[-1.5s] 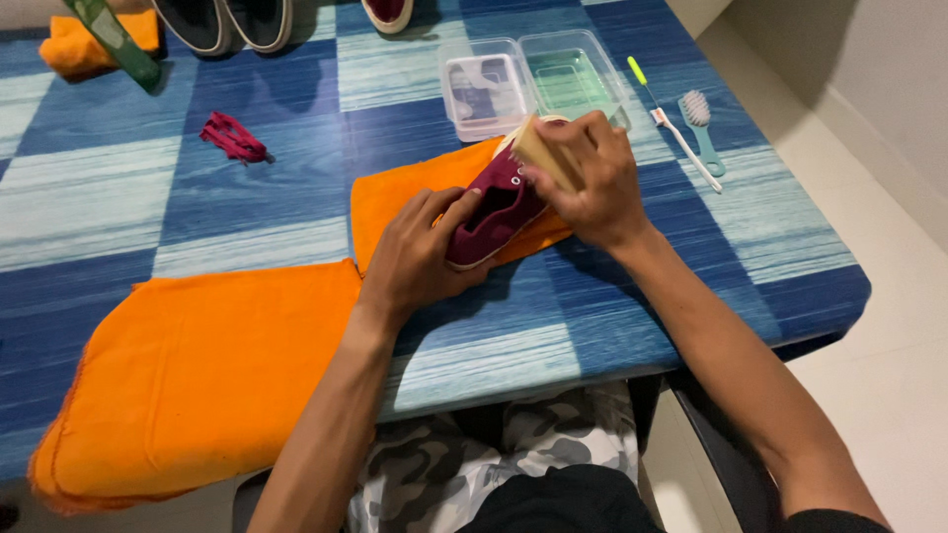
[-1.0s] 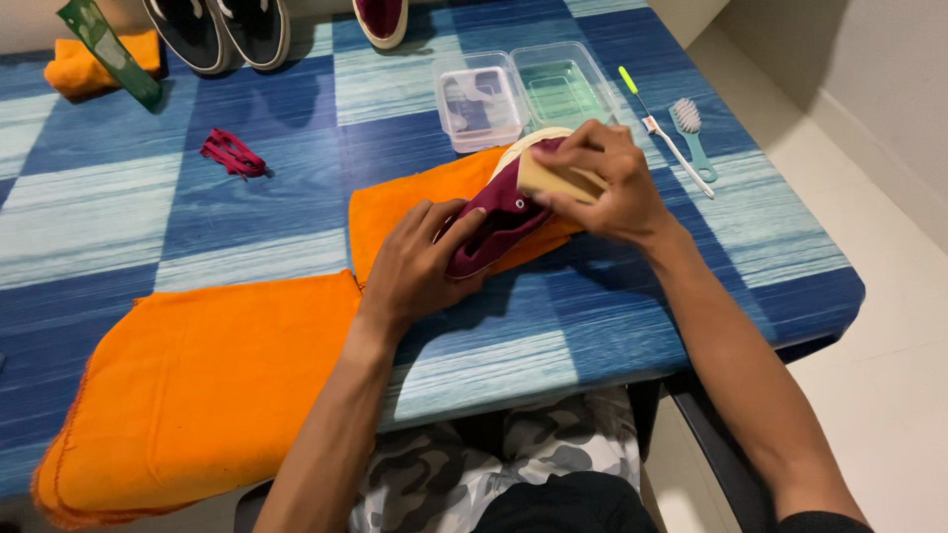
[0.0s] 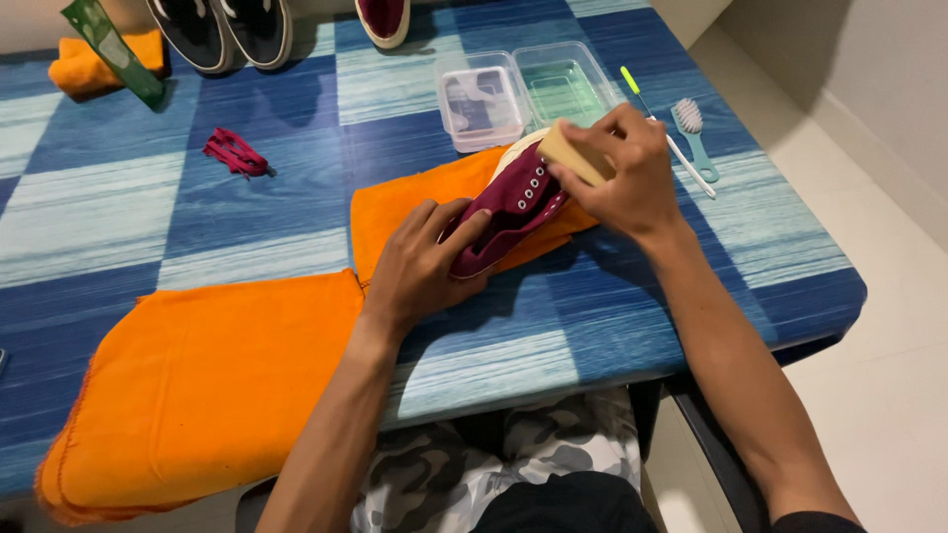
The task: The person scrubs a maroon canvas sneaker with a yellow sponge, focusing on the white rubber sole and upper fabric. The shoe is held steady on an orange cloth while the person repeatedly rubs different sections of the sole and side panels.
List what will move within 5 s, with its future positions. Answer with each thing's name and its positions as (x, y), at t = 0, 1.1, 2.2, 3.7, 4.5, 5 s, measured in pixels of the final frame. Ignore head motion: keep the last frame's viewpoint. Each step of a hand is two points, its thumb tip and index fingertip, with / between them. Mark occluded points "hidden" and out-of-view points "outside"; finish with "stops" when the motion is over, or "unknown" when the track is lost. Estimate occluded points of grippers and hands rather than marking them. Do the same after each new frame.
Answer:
maroon canvas sneaker without laces: (508, 206) (515, 206) (523, 211) (510, 198) (457, 185) (460, 177)
yellow wooden scrub brush with white bristles: (578, 157) (578, 168) (577, 162) (587, 161) (534, 161) (478, 219)
left hand: (490, 261)/(491, 212) (489, 263)/(497, 216) (494, 273)/(513, 230) (499, 254)/(472, 186) (463, 214)/(417, 193) (451, 206)/(409, 197)
right hand: (559, 169)/(566, 128) (558, 185)/(562, 143) (554, 173)/(561, 132) (581, 141)/(589, 126) (511, 165)/(525, 140) (459, 244)/(464, 196)

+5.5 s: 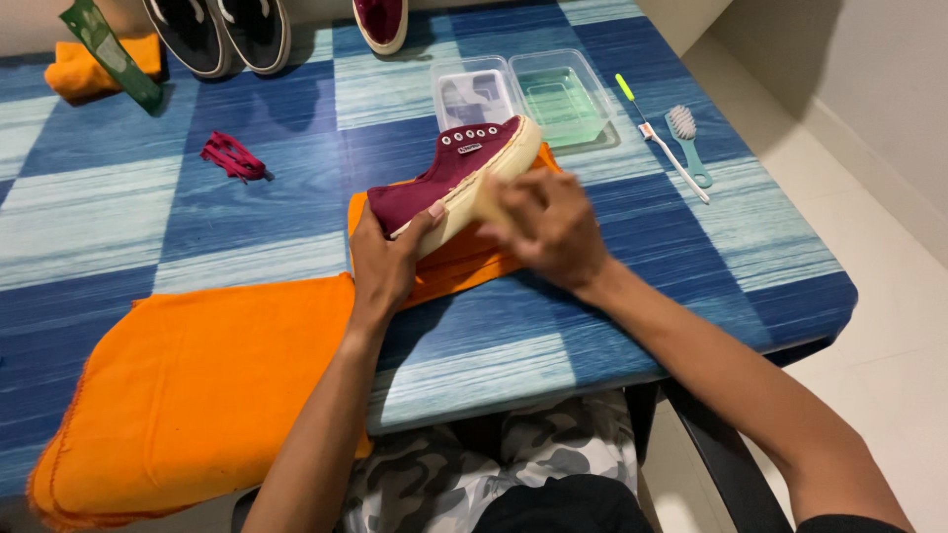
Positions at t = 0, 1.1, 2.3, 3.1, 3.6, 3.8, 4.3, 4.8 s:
maroon canvas sneaker without laces: (456, 178) (462, 185) (469, 196) (466, 196) (467, 199) (463, 194) (469, 197) (473, 201)
yellow wooden scrub brush with white bristles: (505, 207) (556, 154) (494, 216) (497, 211) (556, 157) (499, 211) (568, 154) (559, 166)
left hand: (445, 205)/(410, 203) (453, 215)/(412, 201) (460, 234)/(417, 204) (454, 234)/(414, 196) (452, 232)/(414, 198) (448, 230)/(413, 199) (452, 233)/(414, 193) (458, 238)/(420, 190)
right hand: (475, 230)/(491, 188) (538, 155)/(552, 134) (473, 239)/(482, 196) (474, 228)/(482, 186) (532, 163)/(551, 132) (475, 232)/(485, 192) (543, 160)/(561, 129) (542, 172)/(553, 146)

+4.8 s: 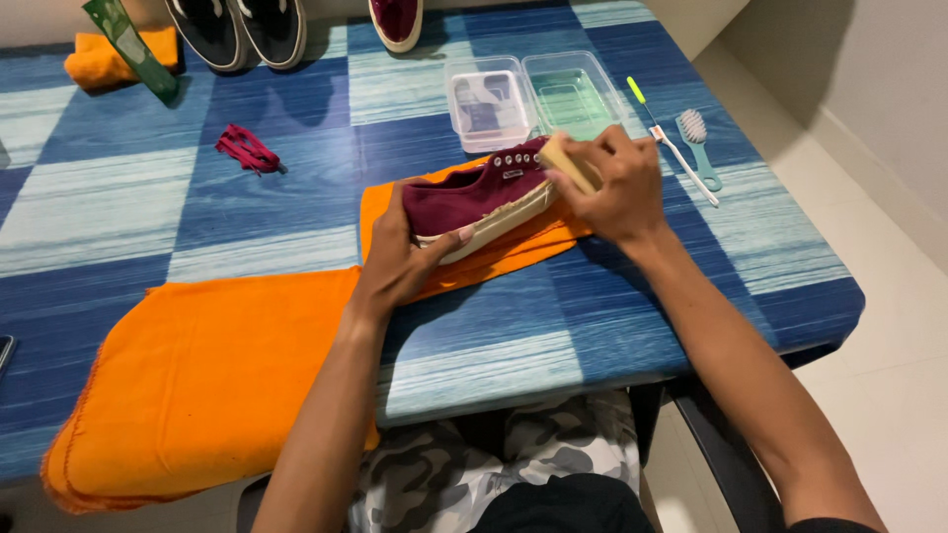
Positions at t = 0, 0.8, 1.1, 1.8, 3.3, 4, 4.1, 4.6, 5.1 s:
maroon canvas sneaker without laces: (486, 197) (487, 196) (484, 193) (487, 196) (484, 202) (488, 204) (487, 202) (471, 186) (470, 184)
yellow wooden scrub brush with white bristles: (570, 166) (568, 167) (507, 216) (527, 206) (533, 195) (561, 174) (566, 170) (540, 181) (475, 248)
left hand: (471, 233)/(433, 186) (471, 232)/(431, 184) (472, 231)/(428, 186) (475, 236)/(432, 190) (488, 244)/(436, 199) (489, 248)/(438, 196) (486, 246)/(435, 194) (464, 226)/(423, 195) (457, 220)/(419, 197)
right hand: (553, 172)/(565, 146) (545, 171)/(564, 145) (482, 238)/(496, 196) (504, 221)/(528, 192) (510, 208)/(531, 182) (539, 184)/(561, 159) (540, 178)/(567, 152) (519, 193)/(530, 156) (463, 270)/(470, 235)

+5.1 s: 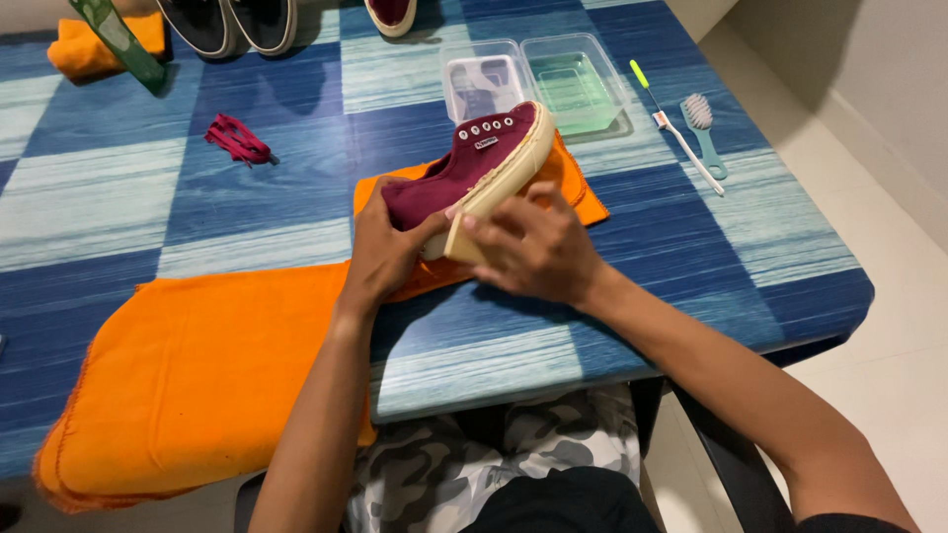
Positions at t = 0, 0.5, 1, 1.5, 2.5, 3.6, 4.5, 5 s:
maroon canvas sneaker without laces: (468, 175) (468, 176) (466, 177) (465, 175) (467, 174) (471, 178) (501, 196) (457, 187)
yellow wooden scrub brush with white bristles: (474, 241) (481, 229) (536, 171) (502, 189) (563, 145) (549, 158) (573, 144) (567, 158)
left hand: (455, 212)/(415, 188) (451, 204)/(422, 190) (440, 190)/(421, 189) (439, 192)/(420, 195) (443, 195)/(422, 197) (453, 201)/(424, 194) (492, 271)/(455, 199) (428, 237)/(371, 153)
right hand: (462, 264)/(468, 228) (460, 258)/(472, 217) (509, 182)/(533, 145) (483, 202)/(489, 162) (540, 153)/(556, 120) (525, 166)/(539, 130) (579, 113)/(568, 94) (573, 140)/(566, 112)

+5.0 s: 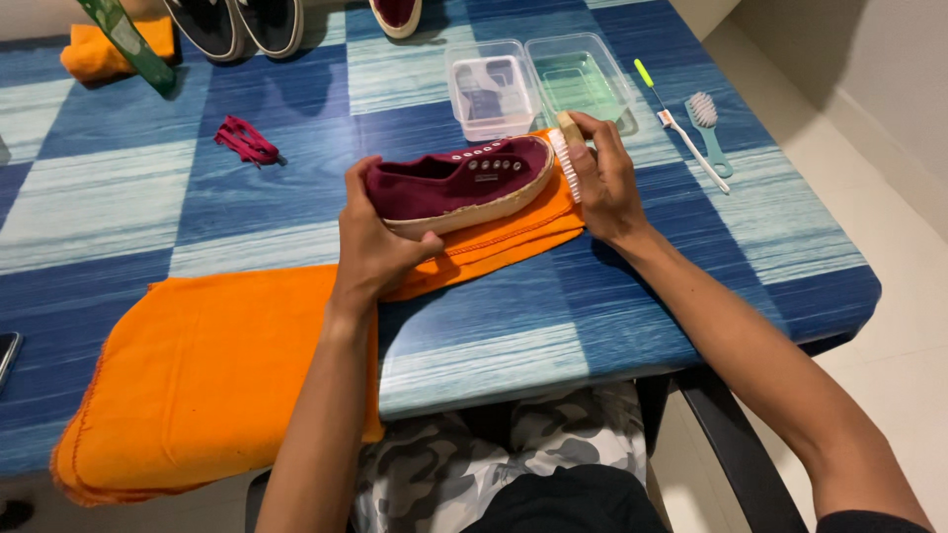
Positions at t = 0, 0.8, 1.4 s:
maroon canvas sneaker without laces: (461, 187) (466, 184) (431, 182)
yellow wooden scrub brush with white bristles: (569, 157) (564, 160) (491, 218)
left hand: (431, 235)/(375, 153) (481, 199)/(451, 175) (436, 178)/(416, 180)
right hand: (575, 138)/(567, 111) (568, 150)/(565, 117) (475, 246)/(477, 188)

